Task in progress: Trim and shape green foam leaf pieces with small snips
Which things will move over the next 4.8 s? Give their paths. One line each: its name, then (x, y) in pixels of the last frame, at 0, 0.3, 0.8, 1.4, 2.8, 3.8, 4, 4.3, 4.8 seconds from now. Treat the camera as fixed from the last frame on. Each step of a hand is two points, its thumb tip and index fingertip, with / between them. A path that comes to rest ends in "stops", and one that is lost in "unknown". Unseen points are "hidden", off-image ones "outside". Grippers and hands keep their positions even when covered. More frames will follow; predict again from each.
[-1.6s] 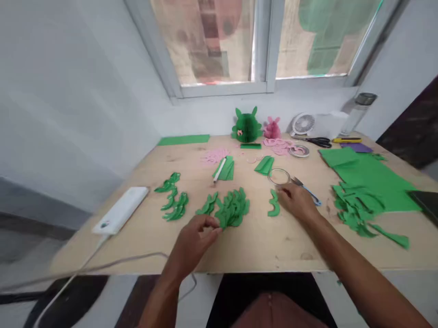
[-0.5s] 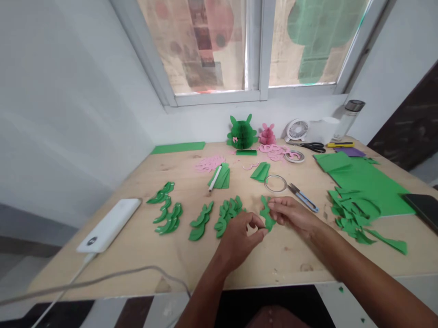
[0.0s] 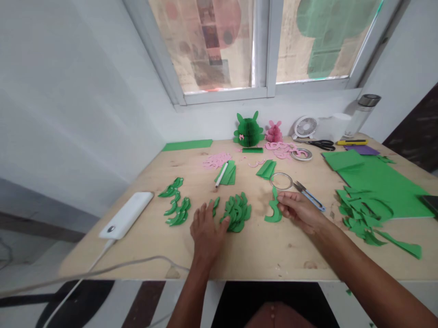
wavy green foam piece: (274, 208) (275, 207) (275, 205) (275, 206) (280, 191) (279, 191) (279, 192) (279, 193) (278, 204)
large pile of green foam leaves: (237, 212) (238, 207) (228, 197) (230, 198) (228, 202) stops
left hand: (223, 217)/(214, 203) (244, 214)/(228, 196) (240, 201)/(234, 188) (243, 204)/(234, 189) (280, 195)/(280, 187) stops
right hand: (277, 199)/(281, 205) (278, 198)/(281, 204) (278, 196)/(281, 202) (278, 196)/(280, 201) (282, 186)/(282, 192) (283, 186)/(285, 198) (283, 186)/(286, 198) (283, 186)/(285, 197) (282, 187)/(282, 195)

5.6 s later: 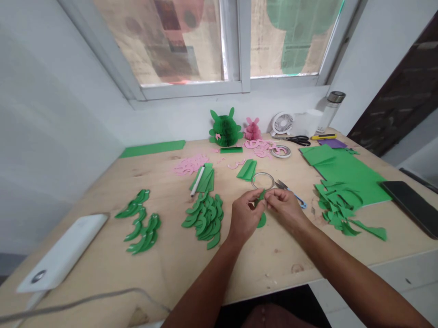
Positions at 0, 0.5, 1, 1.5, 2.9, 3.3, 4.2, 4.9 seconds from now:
left hand: (263, 202)/(264, 190) (263, 203)/(264, 190) (265, 202)/(264, 190) (263, 201)/(264, 191) (259, 203)/(262, 191) (256, 207)/(260, 188) (257, 203)/(258, 190) (265, 201)/(263, 190)

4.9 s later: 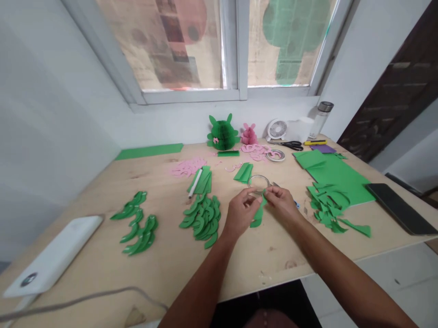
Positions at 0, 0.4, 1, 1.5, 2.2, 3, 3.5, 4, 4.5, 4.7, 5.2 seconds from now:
wavy green foam piece: (259, 211) (260, 210) (258, 204) (264, 198) (265, 193) (258, 203) (251, 209) (249, 213) (247, 215) (247, 216) (254, 207)
wavy green foam piece: hidden hidden hidden (257, 220) (252, 210) (251, 214) (238, 201) (233, 208) (221, 203) (220, 196) (221, 203)
left hand: (260, 200)/(259, 191) (262, 202)/(259, 190) (250, 196)/(250, 188) (256, 211)/(256, 204) (251, 218)/(254, 201) (254, 212)/(258, 205) (230, 211)/(235, 210) (226, 217)/(228, 219) (216, 207)/(214, 207) (227, 208)/(228, 206) (250, 223)/(251, 221)
right hand: (263, 192)/(264, 198) (265, 191)/(266, 196) (261, 194)/(265, 199) (269, 188)/(272, 194) (269, 187)/(272, 193) (260, 194)/(265, 200) (260, 199)/(259, 202) (253, 210)/(250, 206) (250, 215)/(247, 210) (250, 218)/(245, 212) (267, 194)/(262, 193)

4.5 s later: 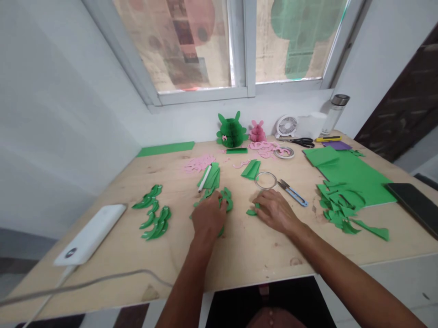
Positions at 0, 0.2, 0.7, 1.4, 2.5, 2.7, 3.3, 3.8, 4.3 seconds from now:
wavy green foam piece: (253, 210) (252, 211) (260, 202) (262, 205) (264, 211) (263, 211) (262, 211) (263, 215) (263, 215)
left hand: (222, 201)/(221, 200) (233, 202)/(234, 201) (255, 217)/(256, 216) (261, 221)/(264, 212) (263, 224)/(266, 216) (264, 226)/(266, 216) (270, 249)/(269, 228) (268, 263)/(267, 237) (261, 223)/(264, 214)
right hand: (255, 210)/(253, 205) (255, 213)/(251, 207) (273, 191)/(268, 189) (267, 198)/(262, 196) (265, 203)/(254, 195) (265, 204)/(254, 195) (264, 207)/(253, 197) (266, 204)/(254, 194) (266, 202)/(255, 195)

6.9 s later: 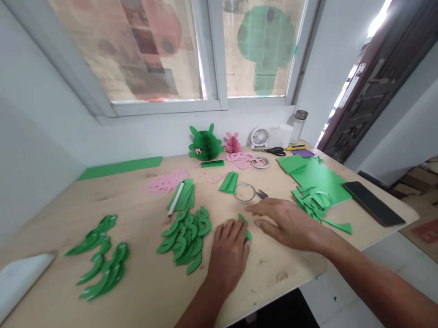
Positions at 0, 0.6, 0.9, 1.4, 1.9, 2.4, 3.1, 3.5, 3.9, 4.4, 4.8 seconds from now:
thin roll of white tape: (245, 191) (246, 191) (246, 190) (236, 184) (238, 188) (244, 192) (242, 194) (242, 199) (238, 198) (234, 196) (235, 196)
small blue-handled snips: (264, 196) (270, 199) (265, 196) (267, 188) (257, 188) (261, 185) (258, 194) (257, 193) (254, 189) (247, 195) (246, 196)
right hand: (260, 222)/(245, 213) (272, 206)/(274, 201) (269, 200)/(269, 198) (263, 184)/(263, 184) (256, 187)/(253, 191) (253, 191)/(254, 189) (250, 197)/(252, 199) (249, 197)/(249, 194) (251, 195)/(249, 192) (247, 197)/(246, 204) (246, 199)/(244, 205)

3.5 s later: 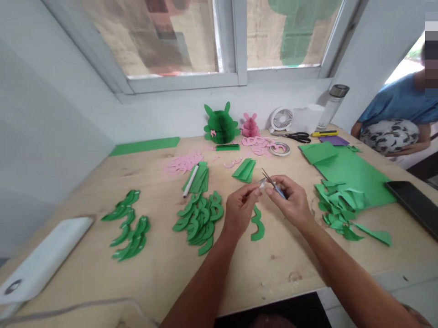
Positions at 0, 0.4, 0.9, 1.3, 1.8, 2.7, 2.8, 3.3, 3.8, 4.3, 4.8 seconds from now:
thin roll of white tape: (257, 190) (250, 190) (245, 187) stops
small blue-handled snips: (275, 186) (272, 182) (264, 186) stops
left hand: (259, 192)/(263, 187) (252, 190)/(256, 190) (249, 188)/(251, 187) stops
right hand: (266, 190)/(267, 186) (268, 188)/(266, 184) (264, 190)/(262, 197) (263, 192)/(260, 197) stops

